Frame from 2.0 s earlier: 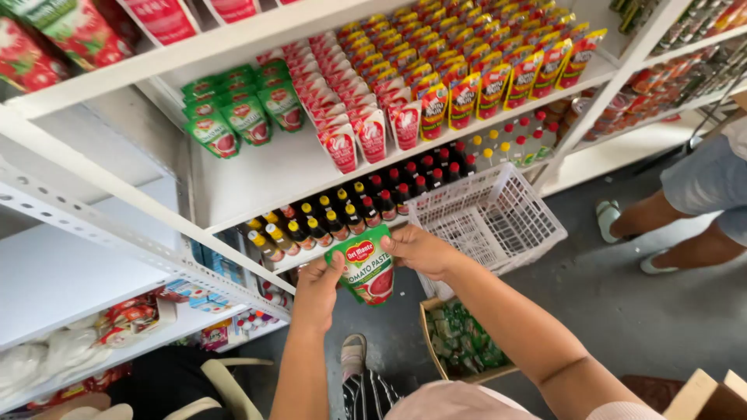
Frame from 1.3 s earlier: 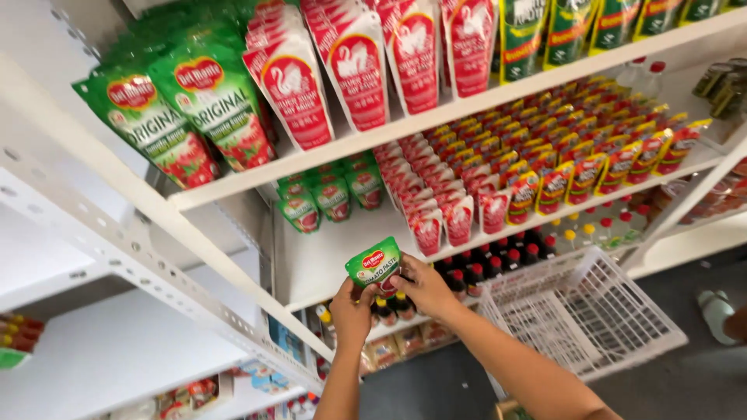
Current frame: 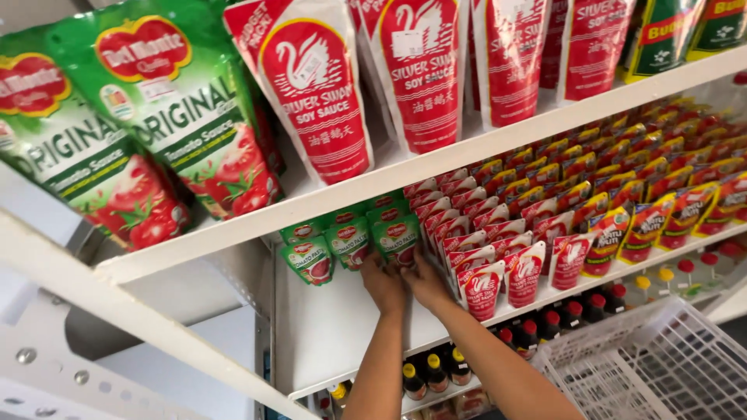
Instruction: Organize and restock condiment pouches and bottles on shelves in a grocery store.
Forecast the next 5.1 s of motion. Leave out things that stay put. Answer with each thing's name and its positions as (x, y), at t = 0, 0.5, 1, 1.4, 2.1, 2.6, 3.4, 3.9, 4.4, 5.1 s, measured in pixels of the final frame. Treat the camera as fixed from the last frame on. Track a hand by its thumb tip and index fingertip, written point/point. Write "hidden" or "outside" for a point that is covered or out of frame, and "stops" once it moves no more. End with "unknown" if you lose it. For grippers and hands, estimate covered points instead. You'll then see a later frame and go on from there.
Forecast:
left hand: (390, 264)/(377, 254) (391, 265)/(383, 258) (401, 341)/(391, 333) outside outside outside outside outside outside outside
right hand: (402, 270)/(415, 243) (400, 273)/(415, 239) (436, 329)/(432, 306) outside/(509, 403) outside/(513, 413) outside/(537, 405) outside outside outside outside

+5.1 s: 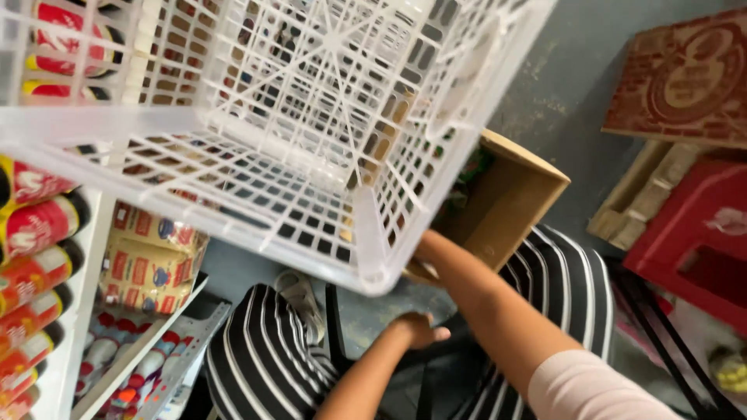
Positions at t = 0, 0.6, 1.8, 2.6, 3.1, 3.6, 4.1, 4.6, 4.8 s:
green tomato paste pouch: hidden (406, 328) outside outside outside hidden hidden hidden hidden
left hand: (451, 338)/(431, 327) (393, 319)/(378, 299) outside outside outside unknown
right hand: (369, 223)/(369, 219) (420, 315)/(413, 307) outside outside outside unknown

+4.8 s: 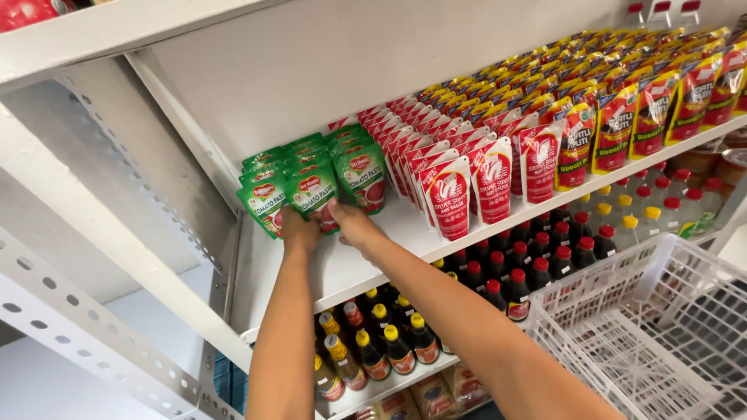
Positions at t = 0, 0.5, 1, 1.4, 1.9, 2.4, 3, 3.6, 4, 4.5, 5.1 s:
green tomato paste pouch: (314, 197) (314, 195) (313, 195) (314, 192) (385, 242) stops
left hand: (316, 216)/(292, 205) (318, 216)/(296, 210) (313, 218)/(295, 211) (314, 215)/(274, 202) (366, 224)/(353, 213) outside outside outside outside outside outside
right hand: (331, 199)/(325, 208) (330, 199)/(327, 207) (327, 202)/(324, 211) (330, 208)/(328, 203) (551, 346)/(546, 341) outside outside outside outside outside outside

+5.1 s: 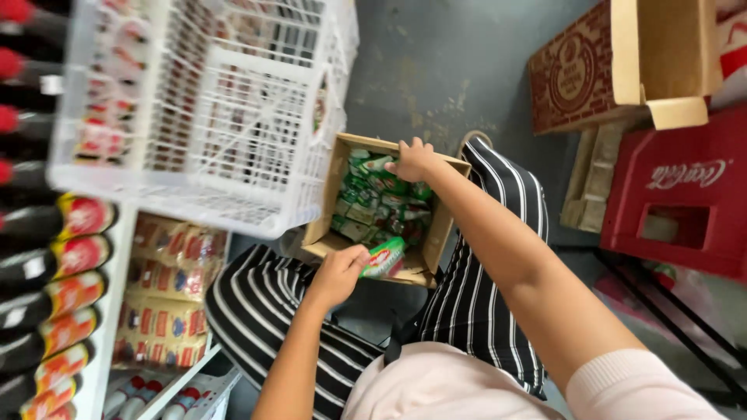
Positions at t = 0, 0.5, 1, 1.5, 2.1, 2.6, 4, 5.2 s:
green tomato paste pouch: (382, 258) (320, 340) (277, 356) (216, 410) (209, 419) (192, 384) outside outside
open cardboard box of green pouches: (383, 210) (430, 214) stops
left hand: (367, 252)/(364, 259) (284, 306)/(300, 311) (254, 342)/(260, 326) (192, 373)/(204, 361) (180, 376)/(183, 370) (161, 370)/(183, 367) outside outside
right hand: (384, 166)/(402, 143) (325, 302)/(320, 299) (288, 309)/(297, 309) (215, 361)/(222, 356) (199, 363)/(215, 350) (201, 314)/(210, 332) outside outside

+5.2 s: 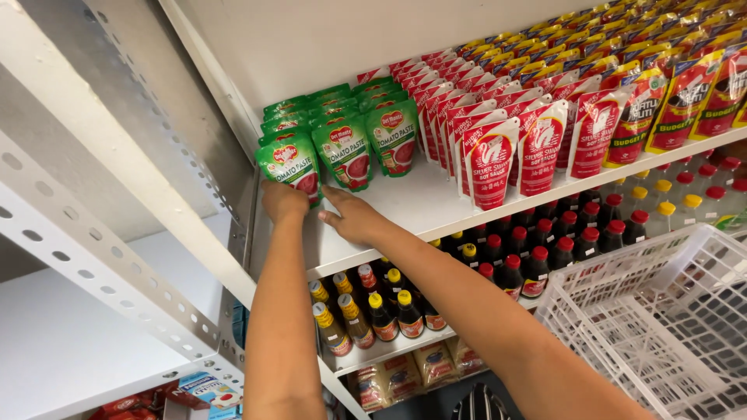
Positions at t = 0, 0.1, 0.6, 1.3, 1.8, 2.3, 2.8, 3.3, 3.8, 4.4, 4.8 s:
green tomato paste pouch: (291, 167) (291, 166) (294, 164) (345, 185) stops
left hand: (300, 192)/(269, 187) (302, 191)/(270, 184) (301, 195)/(273, 185) (357, 207)/(330, 184) (680, 378)/(676, 358) (691, 400)/(677, 394) (661, 391)/(654, 391) (636, 409)/(626, 400) outside (634, 396)/(620, 394) (693, 410)/(675, 370)
right hand: (319, 215)/(323, 185) (320, 216)/(324, 186) (318, 217)/(324, 184) (460, 316)/(456, 305) outside outside outside outside outside outside outside

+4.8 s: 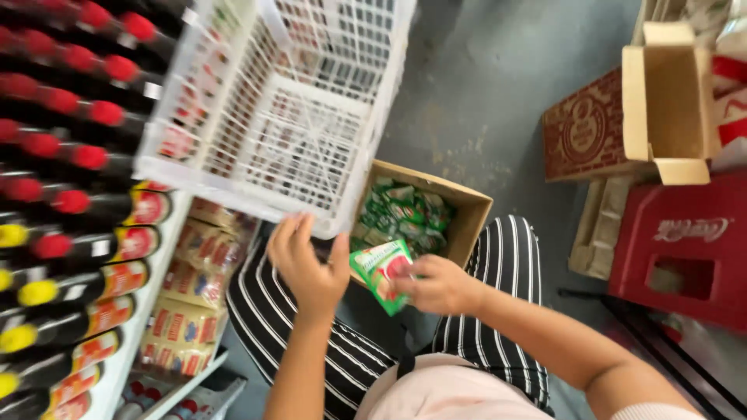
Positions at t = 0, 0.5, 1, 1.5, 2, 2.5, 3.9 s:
green tomato paste pouch: (384, 273) (267, 333) (234, 357) (256, 368) (227, 305) (215, 280) (201, 380)
left hand: (352, 235)/(319, 214) (227, 319)/(241, 302) (188, 355)/(194, 342) (213, 354)/(206, 347) (140, 410)/(116, 413) (203, 389)/(141, 391) (152, 404)/(169, 385)
right hand: (412, 293)/(403, 289) (312, 401)/(314, 384) (220, 340)/(224, 341) (230, 335)/(228, 329) (231, 261)/(216, 272) (239, 242)/(219, 249) (195, 350)/(208, 363)

